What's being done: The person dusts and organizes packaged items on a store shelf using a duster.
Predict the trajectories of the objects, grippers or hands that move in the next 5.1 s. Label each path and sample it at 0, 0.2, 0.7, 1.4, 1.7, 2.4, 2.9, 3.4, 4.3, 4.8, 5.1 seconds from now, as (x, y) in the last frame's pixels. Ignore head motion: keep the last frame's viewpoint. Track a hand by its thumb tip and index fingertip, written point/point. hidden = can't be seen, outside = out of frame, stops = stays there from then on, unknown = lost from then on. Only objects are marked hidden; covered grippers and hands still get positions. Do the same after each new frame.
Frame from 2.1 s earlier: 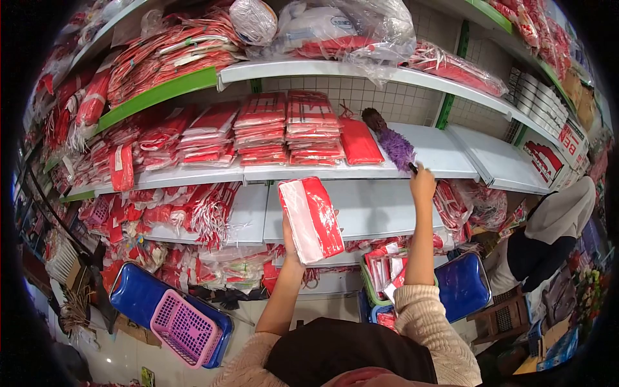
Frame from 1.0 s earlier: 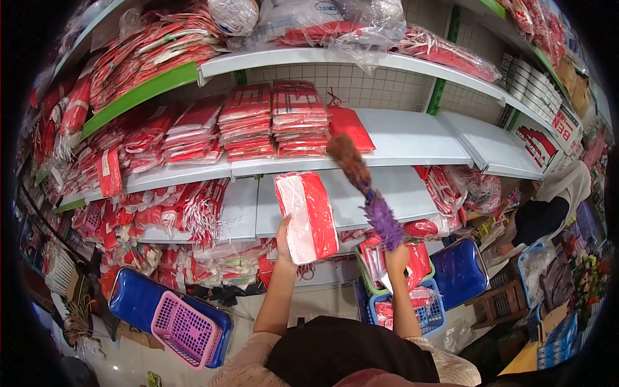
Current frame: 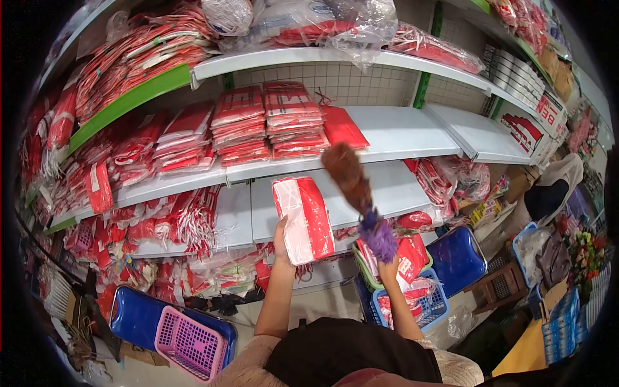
purple and brown feather duster: (368, 213) (341, 244) (399, 138) (394, 130) (394, 130) (388, 127) (386, 130) stops
red and white flag packet: (303, 220) (313, 214) (333, 206) (352, 150) (345, 118) (341, 127) stops
left hand: (285, 217)/(301, 208) (286, 220)/(308, 212) (314, 200)/(330, 197) (345, 142)/(353, 140) (356, 133)/(338, 121) (359, 162)/(339, 139) (371, 179)/(366, 156) (404, 254)/(408, 245) (401, 313)/(402, 307) (402, 323)/(403, 319) (417, 317)/(421, 313)
right hand: (381, 252)/(382, 248) (374, 264)/(380, 261) (409, 176)/(418, 161) (377, 151)/(373, 151) (361, 115)/(362, 113) (389, 144)/(395, 133) (416, 156)/(417, 148) (406, 265)/(407, 262) (398, 323)/(401, 322) (409, 320)/(407, 321) (418, 320)/(411, 322)

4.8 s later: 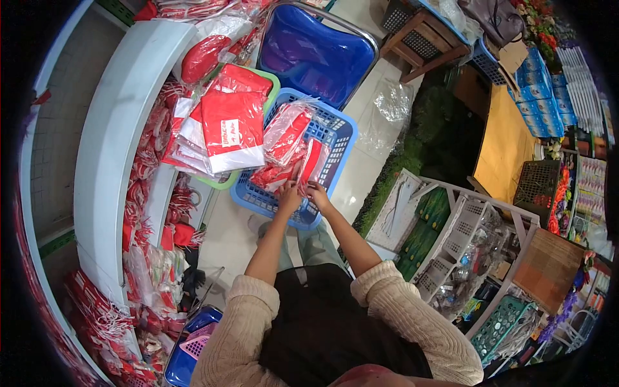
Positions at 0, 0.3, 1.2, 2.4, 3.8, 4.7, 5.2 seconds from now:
purple and brown feather duster: hidden hidden hidden hidden (91, 73) (133, 184) (123, 226)
red and white flag packet: (312, 164) (312, 169) (259, 152) (47, 258) (36, 259) (41, 260) (49, 258)
left hand: (302, 192)/(299, 183) (307, 186)/(308, 176) (238, 228)/(216, 172) (51, 299)/(39, 278) unknown
right hand: (304, 186)/(307, 181) (314, 181)/(312, 181) (297, 161)/(291, 139) unknown

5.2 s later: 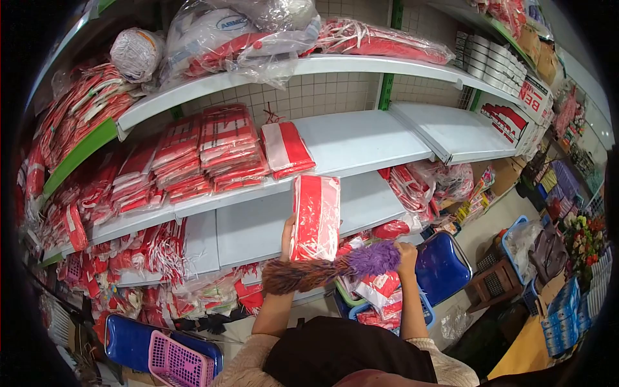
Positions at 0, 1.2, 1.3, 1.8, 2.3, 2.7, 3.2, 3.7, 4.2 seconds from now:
purple and brown feather duster: (348, 266) (345, 147) (345, 147) (345, 147) (351, 150) (370, 167) (337, 242) (342, 265) (352, 246)
red and white flag packet: (316, 219) (308, 219) (322, 214) (319, 213) (306, 225) (304, 231) (301, 235) (306, 228) (305, 238)
left hand: (289, 218)/(312, 210) (285, 220)/(296, 212) (294, 219)/(295, 205) (295, 222)/(318, 217) (280, 224)/(301, 217) (281, 223)/(306, 217) (280, 223)/(303, 217) (285, 228)/(305, 221) (284, 230)/(303, 224)
right hand: (389, 250)/(393, 244) (323, 217)/(320, 209) (334, 212)/(334, 201) (311, 229)/(312, 218) (371, 201)/(376, 197) (362, 220)/(367, 210) (382, 265)/(386, 250) (389, 264)/(394, 264) (391, 265)/(396, 267)

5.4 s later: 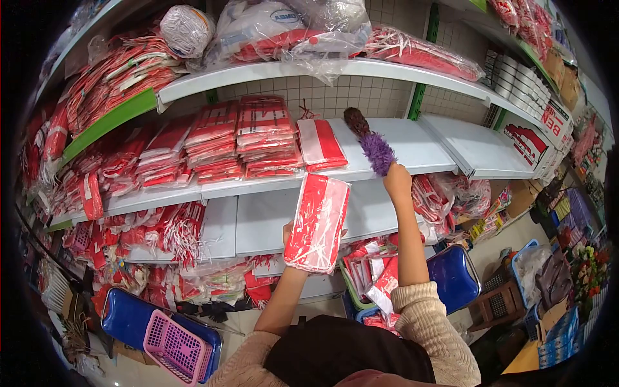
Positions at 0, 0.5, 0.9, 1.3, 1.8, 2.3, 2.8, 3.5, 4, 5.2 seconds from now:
red and white flag packet: (317, 223) (330, 197) (325, 130) (319, 139) stops
red and white flag packet with strings: hidden hidden hidden hidden hidden hidden (431, 301) (411, 309) (409, 313) (406, 272)
left hand: (292, 218)/(324, 204) (307, 202)/(321, 194) (328, 165)/(311, 143) (328, 173)/(309, 150) (375, 198)/(375, 185) (441, 267)/(446, 261) (422, 319)/(424, 315) (393, 322)/(392, 319) (388, 317)/(388, 318) (399, 275)/(404, 270)
right hand: (392, 176)/(395, 169) (350, 204)/(351, 196) (343, 130)/(345, 126) (338, 141)/(339, 138) (380, 198)/(379, 193) (440, 271)/(440, 268) (416, 330)/(415, 329) (398, 323)/(397, 322) (392, 324)/(389, 325) (410, 302)/(419, 297)

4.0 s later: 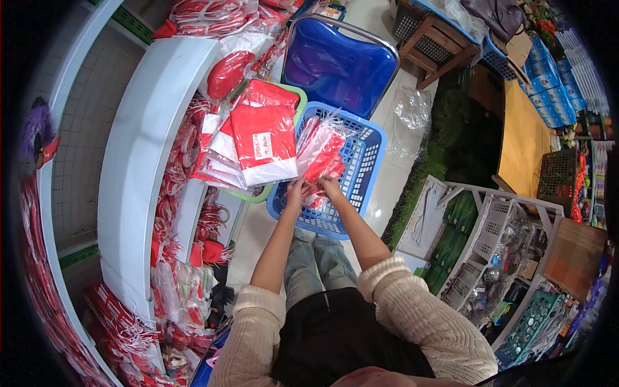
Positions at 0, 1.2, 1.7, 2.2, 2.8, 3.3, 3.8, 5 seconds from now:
purple and brown feather duster: (37, 131) (37, 131) (37, 131) (34, 132) (121, 187) (131, 181) (97, 119) (77, 179)
red and white flag packet with strings: (320, 152) (167, 222) (73, 286) (76, 283) (73, 259) (62, 258) (64, 248) (63, 250)
left hand: (303, 177)/(304, 175) (165, 245)/(174, 209) (77, 307)/(65, 274) (72, 305)/(61, 286) (74, 281)/(66, 268) (66, 283)/(57, 265) (60, 272)/(53, 252) (54, 271)/(49, 251)
right hand: (317, 178)/(315, 181) (243, 244)/(244, 226) (87, 297)/(85, 279) (57, 172)/(46, 146) (137, 163)/(144, 136) (152, 125)/(168, 116) (153, 122)/(165, 112) (121, 150)/(130, 135)

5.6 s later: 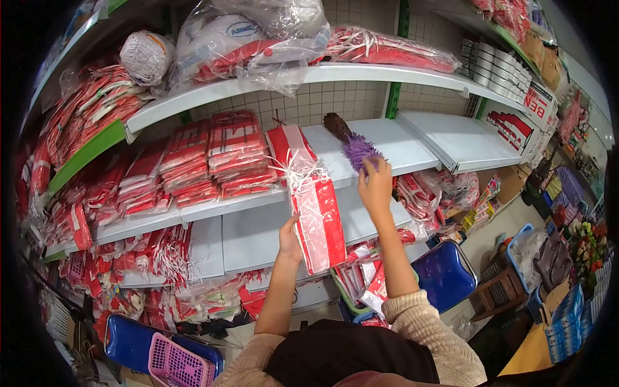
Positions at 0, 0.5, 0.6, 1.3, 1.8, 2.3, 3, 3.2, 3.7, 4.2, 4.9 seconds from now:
purple and brown feather duster: (358, 150) (365, 155) (365, 155) (362, 153) (382, 212) (401, 222) (366, 246) (369, 200) (355, 156) stops
red and white flag packet with strings: (317, 219) (350, 207) (355, 202) (321, 227) (324, 227) (331, 227) (326, 225) (326, 225) (305, 223) (306, 158) (288, 150)
left hand: (297, 214)/(311, 209) (304, 209)/(316, 200) (308, 210)/(316, 197) (295, 214)/(311, 207) (304, 217)/(319, 210) (313, 216)/(326, 209) (306, 220)/(319, 213) (309, 218)/(322, 214) (285, 219)/(299, 211) (288, 148)/(297, 143) (303, 188)/(280, 170)
right hand: (362, 173)/(368, 156) (353, 203)/(353, 190) (349, 204)/(352, 188) (382, 188)/(387, 178) (391, 252)/(397, 247) (410, 259)/(413, 258) (392, 257)/(396, 256) (390, 236)/(395, 234) (373, 178)/(379, 164) (328, 152)/(329, 145) (306, 158)/(315, 148)

